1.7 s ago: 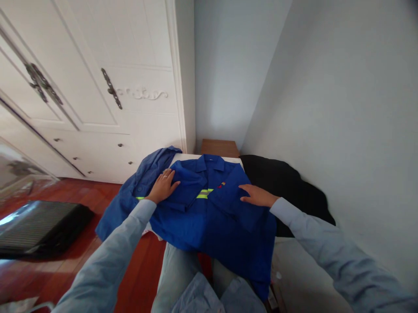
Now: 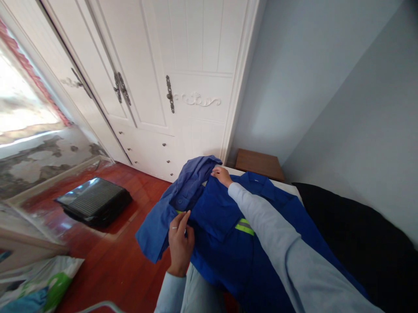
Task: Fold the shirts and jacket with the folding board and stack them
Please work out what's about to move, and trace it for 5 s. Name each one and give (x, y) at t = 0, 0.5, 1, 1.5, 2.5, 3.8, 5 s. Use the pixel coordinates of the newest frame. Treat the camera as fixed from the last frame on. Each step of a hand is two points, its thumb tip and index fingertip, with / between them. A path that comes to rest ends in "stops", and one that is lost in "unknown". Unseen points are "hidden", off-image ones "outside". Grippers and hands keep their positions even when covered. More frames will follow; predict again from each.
left hand: (187, 225)/(190, 213) (220, 218)/(215, 205) (212, 243)/(210, 223) (209, 218)/(202, 204) (216, 234)/(199, 209) (296, 237)/(291, 220) (296, 234)/(291, 218)
right hand: (211, 174)/(212, 172) (210, 189)/(208, 180) (210, 190)/(210, 180) (200, 210)/(196, 194) (201, 213)/(201, 197) (298, 252)/(296, 232) (310, 284)/(308, 261)

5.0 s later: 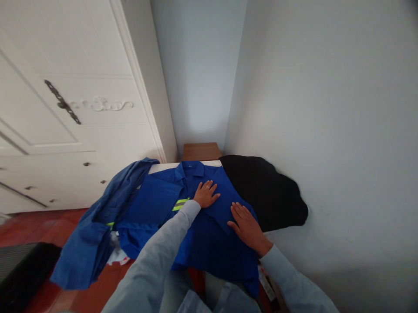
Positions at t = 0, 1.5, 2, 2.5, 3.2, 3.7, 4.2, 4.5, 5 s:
royal blue work shirt with yellow stripe: (202, 224) (202, 224) (200, 221) (198, 218) (200, 218) (197, 225) (195, 234) stops
left hand: (219, 194)/(217, 185) (211, 180)/(207, 172) (148, 263)/(145, 257) (147, 260)/(142, 262) (143, 309)/(142, 289) outside outside outside outside
right hand: (229, 222)/(229, 208) (244, 256)/(240, 253) unknown

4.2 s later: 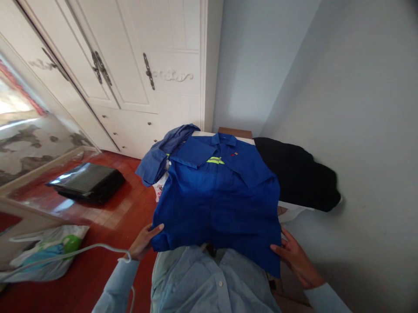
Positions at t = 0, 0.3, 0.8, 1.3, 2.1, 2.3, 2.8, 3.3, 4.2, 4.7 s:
royal blue work shirt with yellow stripe: (216, 191) (216, 191) (216, 193) (215, 189) (225, 155) (225, 160) (225, 160) (226, 163) (229, 162) (231, 163)
left hand: (166, 223)/(166, 224) (163, 221)/(166, 222) (166, 232)/(159, 218) (159, 217)/(162, 208) (191, 128)/(186, 129) (189, 135)/(183, 135) (189, 130)/(187, 131) (194, 135)/(193, 132) (205, 134)/(204, 135) (206, 132)/(205, 135)
right hand: (271, 242)/(273, 224) (281, 233)/(281, 222) (273, 243)/(266, 229) (286, 204)/(278, 203) (260, 141)/(261, 143) (262, 147)/(263, 149) (265, 147)/(266, 148) (259, 142)/(259, 142) (260, 141)/(260, 144) (260, 142)/(261, 145)

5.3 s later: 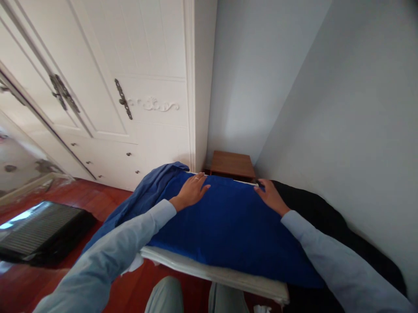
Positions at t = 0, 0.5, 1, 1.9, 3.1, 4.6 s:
royal blue work shirt with yellow stripe: (229, 224) (217, 226) stops
left hand: (209, 186)/(208, 177) (190, 188)/(187, 180) (194, 193)/(192, 184) (186, 237)/(184, 218) (157, 238)/(153, 224) (146, 234)/(146, 232)
right hand: (252, 187)/(253, 181) (219, 201)/(221, 190) (242, 201)/(249, 191) (292, 282)/(289, 250) (213, 228)/(213, 208) (192, 215)/(190, 203)

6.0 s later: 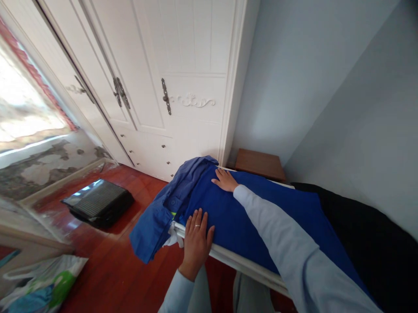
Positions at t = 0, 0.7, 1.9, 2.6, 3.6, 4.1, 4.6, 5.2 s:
royal blue work shirt with yellow stripe: (240, 222) (240, 222) (257, 217) (259, 221) (277, 226) outside hidden outside
left hand: (211, 227)/(208, 213) (201, 242)/(194, 232) (231, 235)/(228, 233) (194, 215)/(190, 213) (202, 204)/(199, 199) (259, 184)/(257, 182) (318, 217)/(315, 211) (322, 180)/(321, 174)
right hand: (211, 180)/(215, 171) outside/(278, 293) (371, 267)/(354, 255) (313, 200)/(303, 203) (314, 192)/(306, 189) outside unknown

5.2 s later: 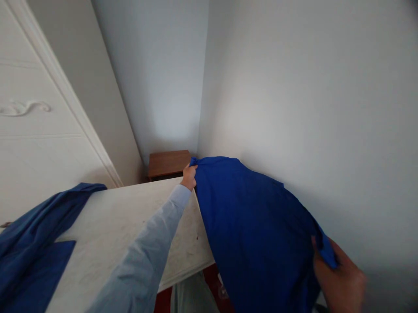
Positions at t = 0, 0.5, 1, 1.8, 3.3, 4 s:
royal blue work shirt with yellow stripe: (258, 230) (242, 212) (241, 213) (238, 215) stops
lighter slate blue work jacket: (36, 235) (36, 235) (36, 235) (36, 235) (8, 266) outside
right hand: (313, 243)/(315, 236) (278, 232)/(282, 236) (284, 243)/(289, 245) (228, 186)/(230, 179) (195, 279)/(191, 254) outside

